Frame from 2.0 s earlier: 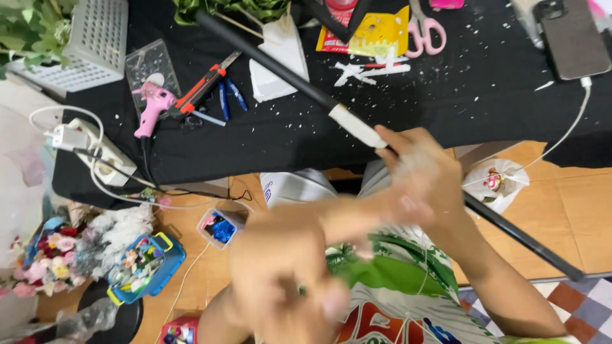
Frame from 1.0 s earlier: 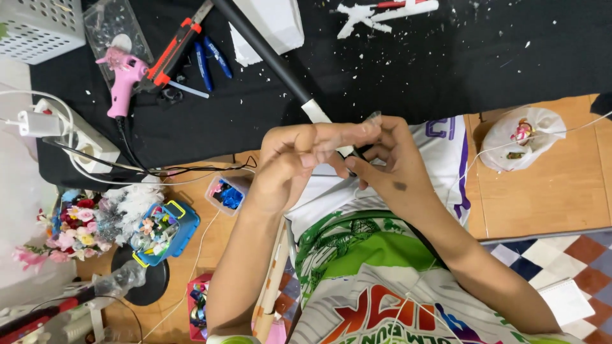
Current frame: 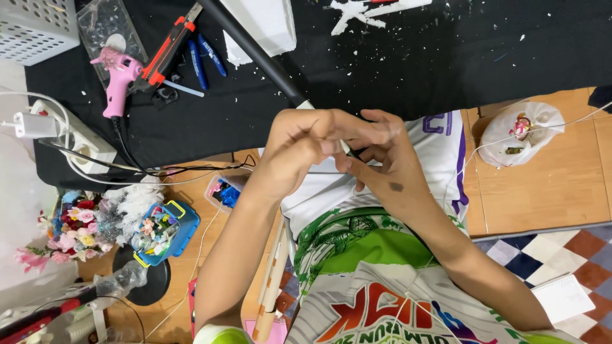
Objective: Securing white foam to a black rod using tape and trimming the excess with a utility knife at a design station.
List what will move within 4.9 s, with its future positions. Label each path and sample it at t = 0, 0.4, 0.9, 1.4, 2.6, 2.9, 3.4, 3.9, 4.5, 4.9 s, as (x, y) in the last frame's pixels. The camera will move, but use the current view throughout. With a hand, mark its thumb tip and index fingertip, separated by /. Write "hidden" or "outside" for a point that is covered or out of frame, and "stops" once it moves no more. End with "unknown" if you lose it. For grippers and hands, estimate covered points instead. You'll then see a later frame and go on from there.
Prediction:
long black rod: (354, 153) (351, 154) (355, 155) (369, 142) (385, 172) (395, 191) (428, 216) (455, 210) (445, 164) (366, 143)
white foam strip: (320, 122) (321, 122) (328, 124) (343, 108) (358, 129) (385, 166) (426, 204) (452, 181) (397, 158) (329, 161)
piece of clear tape: (384, 127) (369, 146) (340, 162) (347, 151) (338, 134) (339, 187) (386, 276) (388, 269) (352, 277) (187, 236)
left hand: (335, 150)/(306, 156) (316, 156)/(289, 166) (279, 187)/(254, 200) (295, 219)/(262, 227) (270, 187)/(243, 213) (292, 215)/(261, 231) (314, 324)/(273, 324) outside/(270, 340) outside (141, 305)/(146, 312)
right hand: (346, 162)/(364, 116) (346, 163)/(350, 122) (348, 156)/(346, 128) (360, 139)/(356, 114) (378, 158)/(359, 144) (404, 200)/(386, 183) (449, 244)/(430, 221) (480, 238)/(463, 205) (438, 182)/(450, 147) (366, 153)/(347, 146)

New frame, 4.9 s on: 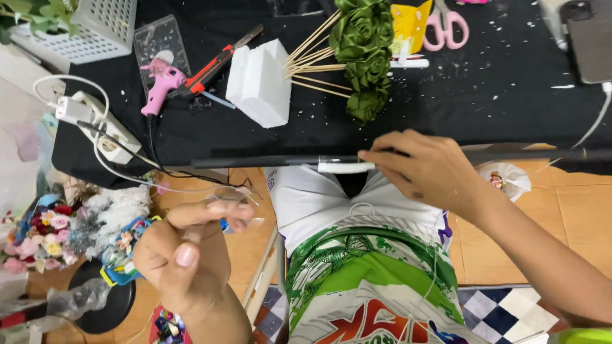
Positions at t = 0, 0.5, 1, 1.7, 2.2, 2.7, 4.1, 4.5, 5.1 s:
long black rod: (375, 161) (371, 118) stops
white foam strip: (345, 167) (333, 125) stops
piece of clear tape: (234, 199) (315, 149) (350, 179) (359, 207) hidden hidden hidden hidden hidden
left hand: (192, 246)/(186, 261) (255, 196)/(249, 215) (337, 195)/(333, 208) (363, 249)/(349, 226) (327, 188)/(329, 188) (395, 204)/(389, 125) (333, 179)/(342, 167) (253, 124)/(253, 137) (278, 119)/(273, 113)
right hand: (378, 163)/(363, 156) (363, 122)/(357, 119) (352, 188)/(351, 181) (381, 213)/(372, 210) (434, 155)/(431, 149) (427, 161)/(389, 121) unknown

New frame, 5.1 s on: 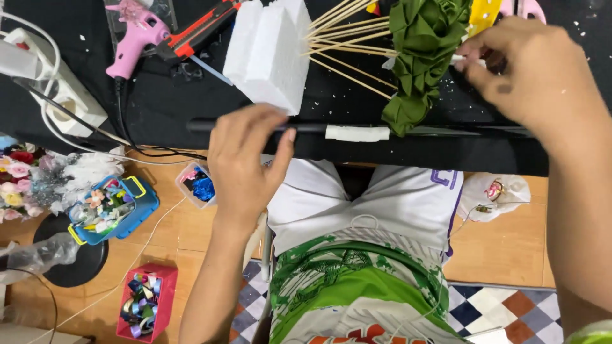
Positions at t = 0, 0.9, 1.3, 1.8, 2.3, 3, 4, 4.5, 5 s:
long black rod: (406, 130) (406, 130) (406, 130) (406, 130) (406, 130) (393, 139) (388, 142) stops
white foam strip: (358, 134) (358, 134) (358, 134) (358, 134) (358, 134) (363, 147) (367, 150) stops
foam block with green roses: (277, 54) outside outside outside hidden hidden hidden hidden hidden
red and black utility knife: (204, 29) (204, 29) (204, 29) (204, 29) (237, 63) (289, 116) (329, 149) stops
thin red-handled hook tool: (463, 61) (430, 48) (419, 54) (437, 54) (423, 62) stops
left hand: (287, 126)/(280, 116) outside outside outside unknown
right hand: (476, 65)/(472, 57) (443, 53)/(436, 47) (433, 53)/(428, 57) (430, 55)/(426, 53) (422, 76)/(419, 69) (380, 148)/(393, 129) (385, 146)/(395, 133) stops

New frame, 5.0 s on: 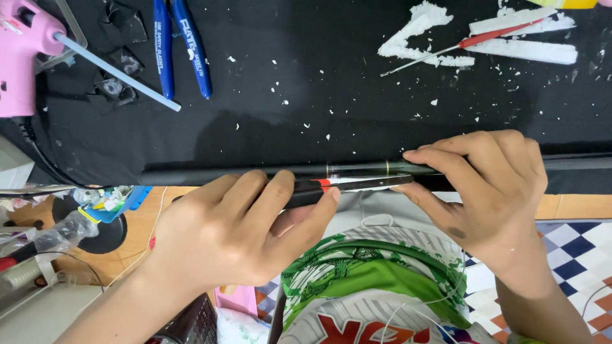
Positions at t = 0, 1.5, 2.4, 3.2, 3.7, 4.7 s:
long black rod: (397, 168) (345, 165) (342, 168) (343, 171) (346, 168) (503, 328)
white foam strip: (368, 185) (365, 180) (361, 182) (362, 185) (349, 183) (428, 306)
red and black utility knife: (314, 188) (246, 190) (241, 193) (247, 194) (216, 134) (219, 159)
left hand: (318, 203)/(332, 196) (233, 192)/(247, 195) (227, 180)/(231, 192) (240, 191)/(240, 194) (229, 140)/(209, 133) outside/(375, 343)
right hand: (394, 178)/(411, 153) (345, 178)/(348, 181) (347, 174)/(350, 184) (348, 174)/(349, 189) (351, 183)/(357, 184) (451, 343)/(479, 294)

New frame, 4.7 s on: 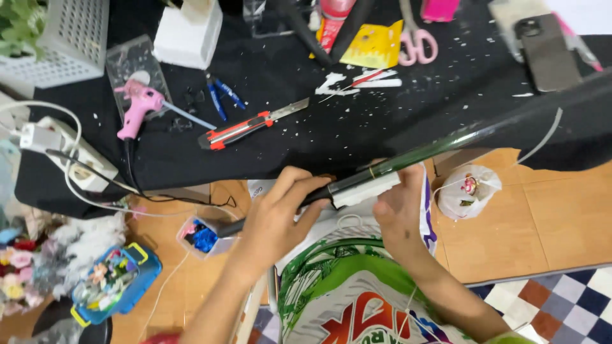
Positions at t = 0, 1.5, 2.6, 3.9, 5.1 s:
long black rod: (392, 165) (310, 124) (302, 123) (360, 114) (375, 113)
white foam strip: (366, 190) (395, 173) (404, 185) (436, 219) (353, 195)
left hand: (325, 199)/(328, 180) (303, 192)/(324, 168) (295, 186)/(317, 161) (320, 157)/(320, 141) (358, 202)/(353, 188)
right hand: (379, 197)/(390, 175) (399, 140)/(394, 148) (397, 157)/(396, 167) (429, 183)/(424, 185) (374, 182)/(360, 179)

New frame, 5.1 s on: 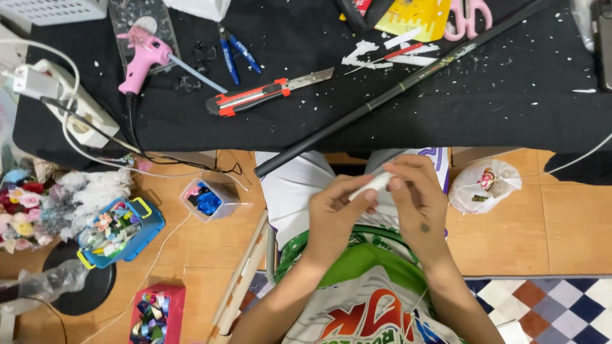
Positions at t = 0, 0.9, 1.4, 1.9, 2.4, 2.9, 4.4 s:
long black rod: (411, 81) (411, 81) (411, 81) (406, 84) (482, 160) (440, 170) (318, 183)
white foam strip: (371, 186) (247, 143) (173, 90) (99, 38) stops
thin red-handled hook tool: (390, 55) (390, 55) (390, 55) (390, 55) (390, 55) (390, 55) (437, 215)
left hand: (375, 194)/(371, 177) (232, 153)/(202, 116) (227, 39)/(216, 40) (388, 117)/(383, 102) (366, 230)/(355, 224) (390, 243)/(379, 245) (292, 229)/(269, 249)
right hand: (398, 177)/(382, 170) (284, 174)/(275, 164) (420, 171)/(408, 195) (443, 160)/(441, 140) outside outside/(548, 132) (549, 210)/(463, 213)

